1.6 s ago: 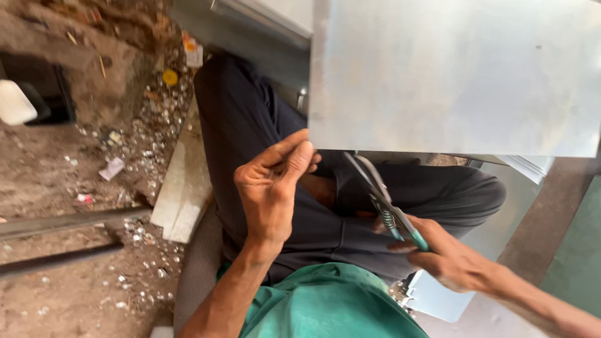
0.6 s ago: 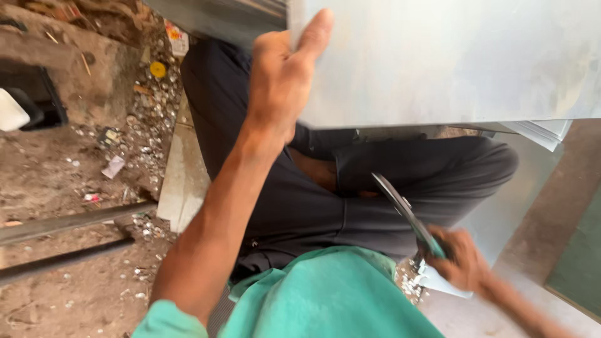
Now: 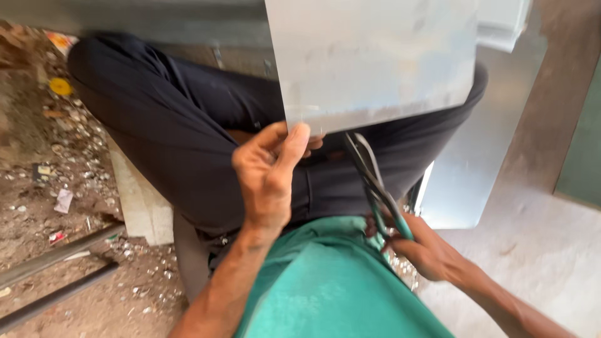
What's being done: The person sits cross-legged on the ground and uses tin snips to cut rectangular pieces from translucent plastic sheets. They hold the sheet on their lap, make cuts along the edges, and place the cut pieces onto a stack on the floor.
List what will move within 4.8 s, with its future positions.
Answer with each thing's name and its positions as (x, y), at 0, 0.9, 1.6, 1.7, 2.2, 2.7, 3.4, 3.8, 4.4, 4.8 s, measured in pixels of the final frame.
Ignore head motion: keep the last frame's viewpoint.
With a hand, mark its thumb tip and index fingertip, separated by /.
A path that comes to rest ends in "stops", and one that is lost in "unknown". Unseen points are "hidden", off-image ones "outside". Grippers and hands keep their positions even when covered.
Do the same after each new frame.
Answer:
tin snips with teal handles: (377, 191) (361, 195) (390, 184) (390, 185) (374, 203) (363, 191) (356, 187) (390, 200) (377, 157) (379, 157)
silver-grey sheet: (374, 52) (384, 58) (332, 51) (330, 54) (336, 58) (321, 62) (321, 56) (319, 52) (297, 8) (292, 20)
left hand: (305, 131)/(316, 128) (298, 35)/(302, 88) (413, 119)/(409, 112) (414, 117)/(412, 110) (307, 147)/(295, 115) (305, 153)/(266, 129) (301, 172)/(275, 141) (284, 138)/(287, 135) (390, 101)/(390, 91) (392, 110)/(392, 104)
right hand: (398, 248)/(372, 223) (373, 237)/(364, 232) (379, 236)/(367, 224) (375, 235)/(365, 226) (409, 267)/(371, 214) (394, 251)/(356, 208) (378, 229)/(374, 224) (393, 250)/(388, 243) (360, 213)/(343, 178) (362, 211)/(352, 198)

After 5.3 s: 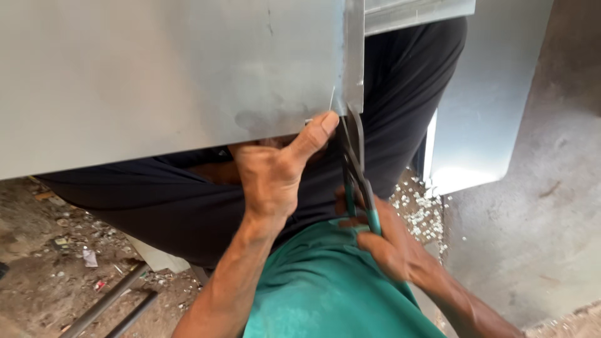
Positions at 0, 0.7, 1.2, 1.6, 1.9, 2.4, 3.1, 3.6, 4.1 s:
tin snips with teal handles: (358, 177) (364, 184) (390, 174) (391, 164) (372, 167) (397, 141) (308, 189) (321, 180) (344, 188)
silver-grey sheet: (178, 70) (164, 79) (189, 97) (186, 103) (200, 105) (96, 44) (212, 65) (224, 77) (191, 81)
left hand: (330, 127)/(314, 120) (348, 135)/(340, 120) (271, 184)/(262, 163) (276, 191)/(272, 177) (272, 181)/(227, 148) (231, 135)/(216, 112) (200, 183)/(204, 170) (126, 128)/(178, 162) (303, 139)/(305, 129)
right hand: (367, 249)/(342, 194) (369, 236)/(351, 213) (435, 226)/(392, 186) (435, 214)/(397, 181) (423, 206)/(389, 182) (421, 182)/(427, 182) (340, 254)/(317, 226) (352, 232)/(344, 231) (339, 261)/(316, 207)

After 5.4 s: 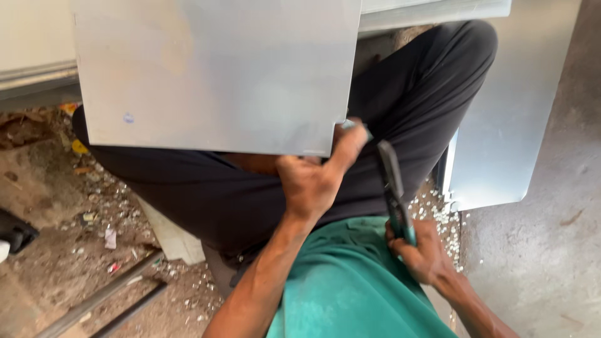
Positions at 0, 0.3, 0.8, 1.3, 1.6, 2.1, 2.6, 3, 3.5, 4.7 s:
tin snips with teal handles: (395, 197) (417, 174) (387, 174) (386, 216) (375, 181) (380, 170) (413, 201) (402, 198) (385, 207) (364, 215)
silver-grey sheet: (216, 66) (343, 44) (380, 44) (242, 80) (132, 162) (75, 186) (238, 97) (263, 91) (296, 84) outside
left hand: (359, 133)/(353, 125) (364, 116)/(369, 111) (406, 121)/(406, 114) (292, 144)/(296, 136) (270, 179)/(233, 133) (268, 189)/(248, 147) (365, 163)/(362, 155) (376, 164)/(362, 154) (271, 152)/(271, 141) (490, 213)/(495, 185)
right hand: (396, 241)/(391, 239) (397, 249)/(383, 211) (376, 234)/(368, 220) (400, 272)/(374, 234) (410, 244)/(369, 197) (428, 222)/(418, 208) (430, 256)/(415, 241) (419, 247)/(401, 231) (409, 266)/(379, 231) (530, 200)/(504, 183)

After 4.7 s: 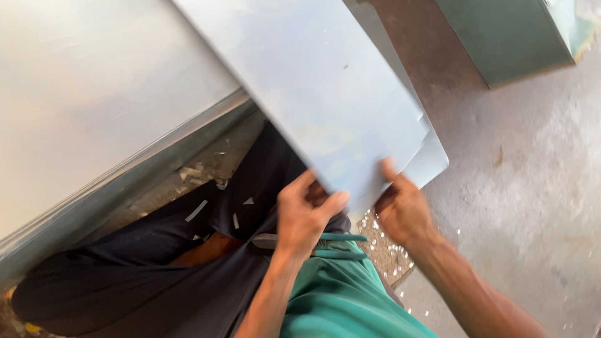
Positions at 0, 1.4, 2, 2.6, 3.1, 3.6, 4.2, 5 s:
tin snips with teal handles: (315, 245) (315, 245) (315, 245) (315, 245) (302, 218) (301, 224) (292, 224) (292, 224)
silver-grey sheet: (310, 75) (447, 265) (418, 248) (397, 248) (397, 248) (397, 248) (397, 248) (435, 245)
left hand: (347, 193)/(343, 171) (321, 124)/(297, 125) (328, 129)/(307, 134) (298, 163)/(297, 154) (227, 202)/(215, 184) outside (175, 175)/(161, 170) (407, 254)/(401, 242)
right hand: (394, 157)/(378, 154) (540, 321)/outside (389, 250)/(424, 241) (345, 169)/(345, 166) (350, 232)/(338, 206) (333, 238)/(320, 215) (383, 217)/(383, 202) (398, 233)/(420, 206)

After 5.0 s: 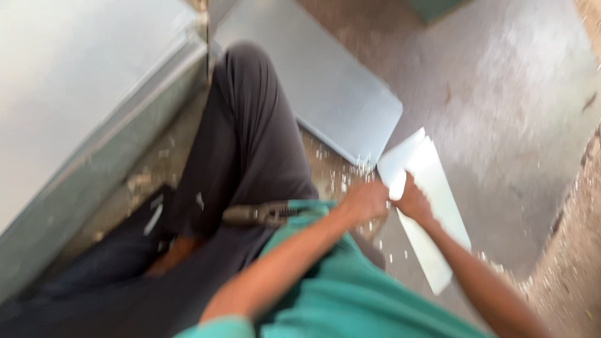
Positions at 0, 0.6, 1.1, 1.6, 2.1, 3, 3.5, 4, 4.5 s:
tin snips with teal handles: (274, 213) (274, 213) (274, 213) (274, 213) (274, 213) (311, 188) (249, 206) (240, 210) (256, 210)
silver-grey sheet: (424, 207) (402, 150) (285, 33) outside hidden hidden hidden hidden hidden
silver-grey sheet with tarnished edge: (70, 80) (70, 80) (70, 80) (70, 80) outside (95, 93) (140, 82) (178, 97) (104, 211)
left hand: (392, 222)/(387, 210) (390, 223)/(382, 172) (304, 129)/(291, 96) outside outside (79, 305)/(82, 298) (96, 266)/(96, 246) (103, 255)/(106, 242) (80, 273)/(127, 281)
right hand: (387, 200)/(408, 169) (413, 170)/(419, 159) (361, 179)/(372, 128) outside (242, 201)/(253, 192) (320, 208)/(302, 209) (287, 254)/(260, 236) (272, 247)/(264, 241) (293, 236)/(275, 230)

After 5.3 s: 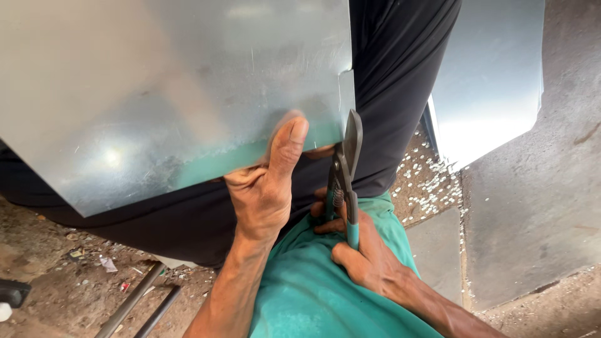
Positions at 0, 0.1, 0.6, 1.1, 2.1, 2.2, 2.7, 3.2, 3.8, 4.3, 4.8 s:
tin snips with teal handles: (346, 180) (345, 182) (343, 169) (362, 181) (285, 167) (287, 192) (279, 181) (354, 189) (391, 168) (335, 170) (329, 182)
silver-grey sheet with tarnished edge: (188, 75) (188, 77) (185, 80) (190, 65) (234, 41) (237, 35) (247, 43) (206, 38) (168, 34) (155, 66) (168, 87)
left hand: (301, 137)/(298, 124) (301, 139)/(298, 125) (307, 145)/(310, 137) (220, 180)/(210, 174) (166, 190)/(144, 155) (181, 181)/(157, 145) (205, 175)/(184, 140) (215, 166)/(178, 145) (204, 157)/(209, 133) (273, 133)/(277, 121) (278, 130)/(276, 114)
right hand: (341, 254)/(321, 193) (341, 251)/(320, 208) (332, 233)/(323, 221) (397, 215)/(384, 209) (373, 205)/(339, 173) (360, 232)/(318, 189) (340, 221)/(333, 215) (392, 238)/(377, 228) (398, 220)/(376, 192) (349, 226)/(332, 191) (347, 229)/(332, 207)

